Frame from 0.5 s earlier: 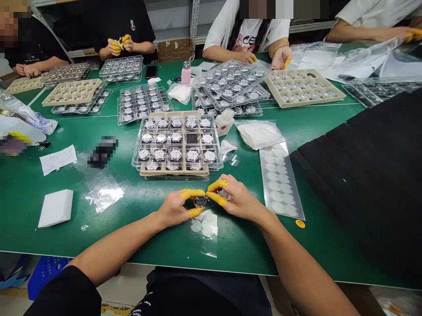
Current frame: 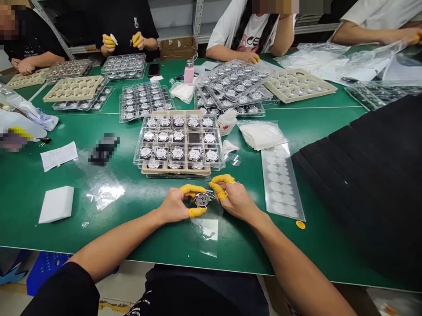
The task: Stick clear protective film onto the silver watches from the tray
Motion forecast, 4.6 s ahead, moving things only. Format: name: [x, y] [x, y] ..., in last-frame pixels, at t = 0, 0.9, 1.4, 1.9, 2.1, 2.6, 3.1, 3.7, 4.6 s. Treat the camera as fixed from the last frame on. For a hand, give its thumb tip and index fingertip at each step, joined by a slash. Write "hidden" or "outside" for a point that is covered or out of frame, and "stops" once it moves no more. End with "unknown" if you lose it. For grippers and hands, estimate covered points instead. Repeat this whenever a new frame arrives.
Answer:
silver watch: [202, 199] [197, 190] [197, 190] [197, 190] [198, 190] [199, 192] [200, 195] [195, 137] hidden
metal tweezers: [211, 195] hidden hidden hidden [206, 195] hidden hidden [202, 195] [204, 197]
left hand: [205, 212]/[205, 193] [203, 204]/[200, 183] [202, 203]/[200, 184] [201, 203]/[200, 184] [202, 202]/[199, 183] [200, 206]/[201, 185] [202, 208]/[203, 188] [207, 206]/[203, 183] [205, 204]/[204, 187]
right hand: [211, 187]/[212, 195] [200, 190]/[202, 191] [200, 190]/[201, 192] [201, 190]/[201, 193] [209, 182]/[210, 180] [193, 198]/[198, 193] [202, 186]/[204, 196] [193, 133]/[195, 131] [178, 139]/[182, 134]

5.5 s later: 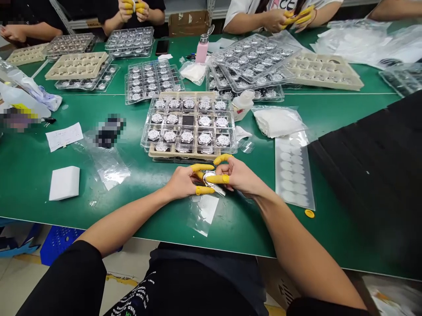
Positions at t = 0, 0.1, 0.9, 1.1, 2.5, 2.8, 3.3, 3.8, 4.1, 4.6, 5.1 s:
metal tweezers: [216, 189] [216, 189] hidden hidden [216, 174] [215, 175] [215, 176] hidden hidden hidden [214, 185]
small white wiping cloth: hidden hidden [206, 175] [202, 173] [229, 170] [230, 172] [233, 173] [228, 164] stops
right hand: [207, 181]/[215, 165] [206, 179]/[214, 166] [208, 173]/[208, 172] [208, 174]/[204, 173] [224, 177]/[223, 179] [224, 176]/[220, 175] [229, 175]/[224, 176] [207, 176]/[208, 172] [207, 174]/[210, 173] [206, 173]/[209, 174] [224, 163]/[220, 166]

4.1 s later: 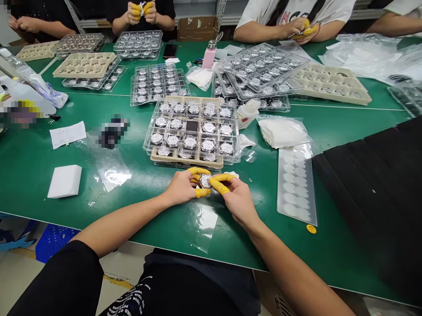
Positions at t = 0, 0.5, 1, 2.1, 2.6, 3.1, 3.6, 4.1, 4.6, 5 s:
silver watch: [205, 181] [205, 182] [207, 182] [205, 180] [206, 181] [204, 184] [206, 182] [209, 184] [213, 170] [193, 127]
metal tweezers: hidden hidden [215, 193] [213, 193] [216, 192] hidden hidden hidden [215, 184] [216, 184]
small white wiping cloth: [234, 176] [234, 176] [234, 176] [231, 175] [248, 167] stops
small yellow and white pad: [237, 189] [237, 189] [237, 189] [237, 189] [243, 181] [213, 185] [222, 182] [221, 182] [237, 184] [249, 185]
left hand: [210, 195]/[209, 174] [209, 196]/[209, 176] [209, 195]/[209, 176] [209, 193]/[207, 174] [208, 193]/[207, 175] [207, 196]/[209, 178] [208, 195]/[209, 175] [210, 197]/[212, 177] [213, 193]/[208, 165] [212, 188]/[209, 176]
right hand: [208, 182]/[211, 180] [208, 181]/[210, 181] [226, 171]/[222, 174] [241, 184]/[241, 184] [242, 187]/[248, 193] [214, 189]/[216, 194] [218, 184]/[220, 191] [220, 186]/[223, 192] [212, 163]/[214, 162] [186, 120]/[191, 118]

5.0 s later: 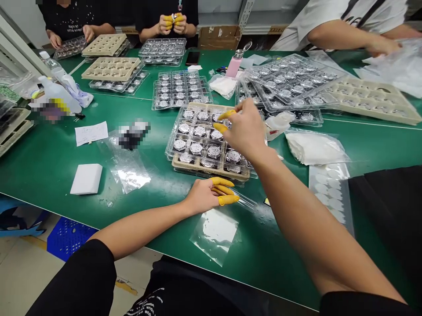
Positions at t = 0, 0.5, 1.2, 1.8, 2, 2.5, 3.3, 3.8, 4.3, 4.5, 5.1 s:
silver watch: [200, 132] [202, 130] [229, 192] [226, 189] [224, 191] [224, 192] [234, 207] [234, 205] [232, 198] [227, 191] [227, 192]
small white wiping cloth: [281, 184] [281, 184] [281, 184] [238, 189] [232, 192] [227, 193] [258, 196] [258, 194] [253, 189] [253, 188] [253, 185]
left hand: [238, 202]/[233, 188] [235, 200]/[231, 188] [235, 207]/[232, 186] [233, 204]/[230, 184] [234, 208]/[231, 185] [234, 209]/[230, 185] [233, 214]/[241, 204] [236, 217]/[242, 199] [237, 213]/[236, 190] [234, 206]/[231, 184] [232, 206]/[231, 185]
right hand: [211, 127]/[216, 125] [202, 127]/[205, 122] [260, 183]/[263, 179] [236, 190]/[230, 189] [236, 191]/[230, 191] [233, 191]/[230, 191] [247, 199]/[241, 193] [251, 194]/[249, 206] [262, 189]/[262, 187] [252, 189]/[250, 189] [233, 192]/[233, 193]

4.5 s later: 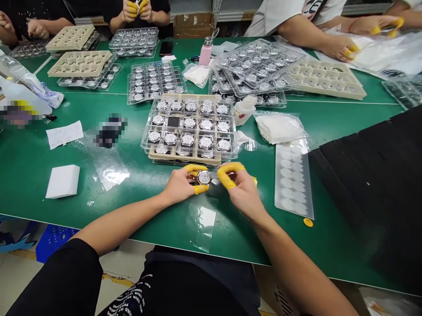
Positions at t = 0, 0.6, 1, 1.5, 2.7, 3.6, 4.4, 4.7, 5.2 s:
silver watch: [204, 177] [203, 178] [203, 178] [203, 178] [203, 179] [203, 127] hidden hidden [173, 122]
silver watch: [158, 120] [158, 120] [158, 120] [158, 120] [158, 120] [158, 120] [158, 122] [168, 115] [206, 181]
small yellow and white pad: [255, 182] [255, 182] [255, 182] [255, 182] [216, 182] [239, 173] stops
left hand: [209, 189]/[207, 170] [208, 190]/[207, 171] [208, 190]/[207, 171] [208, 190]/[207, 171] [207, 192]/[207, 173] [214, 192]/[210, 172] [210, 190]/[212, 177] stops
right hand: [221, 172]/[221, 172] [207, 177]/[209, 178] [207, 176]/[209, 178] [206, 177]/[208, 179] [214, 184]/[215, 190] [194, 129]/[196, 124] [160, 127]/[163, 123] [163, 125]/[169, 113] [201, 184]/[212, 173]

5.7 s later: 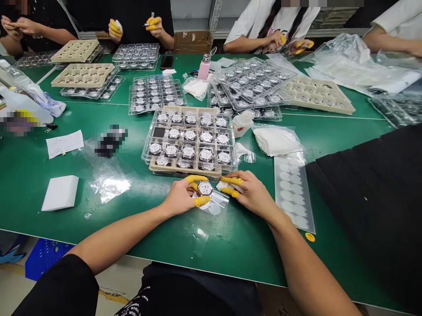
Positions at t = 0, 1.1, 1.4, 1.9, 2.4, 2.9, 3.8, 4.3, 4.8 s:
silver watch: [204, 188] [205, 191] [204, 192] [205, 190] [203, 190] [206, 191] [209, 195] [208, 193] [204, 189]
metal tweezers: [217, 196] [213, 214] [211, 215] [211, 214] [212, 214] [213, 215] [218, 189] [217, 191] [216, 196]
small white wiping cloth: [223, 185] [212, 194] [211, 195] [218, 189] [204, 189] [213, 196] [227, 189] [225, 189] [229, 193]
left hand: [210, 202]/[207, 181] [209, 206]/[208, 185] [209, 205]/[209, 185] [210, 204]/[208, 184] [208, 206]/[209, 185] [210, 207]/[210, 186] [210, 205]/[213, 189] [210, 205]/[209, 185] [209, 202]/[207, 181]
right hand: [227, 187]/[223, 183] [210, 193]/[209, 192] [210, 194]/[208, 193] [220, 185]/[219, 185] [209, 195]/[207, 193] [212, 195]/[210, 196] [223, 195]/[222, 192] [223, 194]/[222, 196] [232, 188]/[232, 189]

